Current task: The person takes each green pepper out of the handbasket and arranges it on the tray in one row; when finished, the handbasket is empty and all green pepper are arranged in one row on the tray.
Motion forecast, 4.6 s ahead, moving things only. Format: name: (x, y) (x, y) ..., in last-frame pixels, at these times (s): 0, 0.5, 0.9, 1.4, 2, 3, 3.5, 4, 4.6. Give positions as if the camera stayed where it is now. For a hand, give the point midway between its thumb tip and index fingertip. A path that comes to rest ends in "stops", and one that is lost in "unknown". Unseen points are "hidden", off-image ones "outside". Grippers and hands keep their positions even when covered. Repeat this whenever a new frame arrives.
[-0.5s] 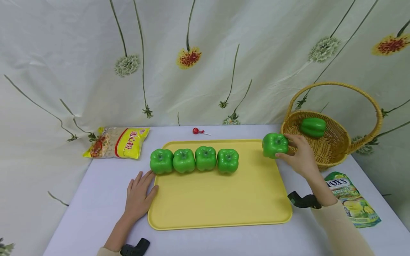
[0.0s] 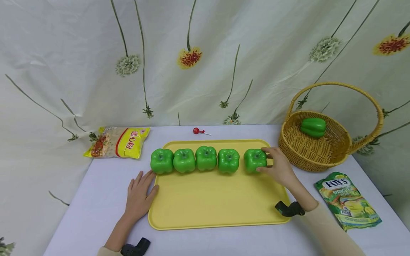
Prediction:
right hand: (252, 158) (245, 158) (244, 157) (263, 146) (318, 103) (318, 119) (314, 125) (312, 129) (310, 129)

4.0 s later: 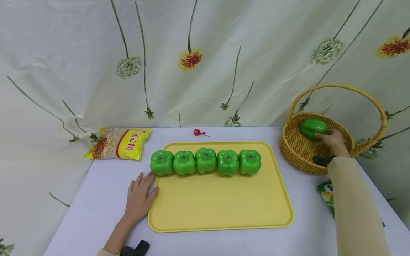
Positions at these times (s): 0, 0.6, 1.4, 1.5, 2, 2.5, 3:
green bell pepper: (314, 129) (312, 129) (322, 118) (322, 118) (307, 128) (278, 155) hidden
right hand: (314, 131) (312, 131) (322, 118) (322, 116) (307, 130) (277, 155) unknown

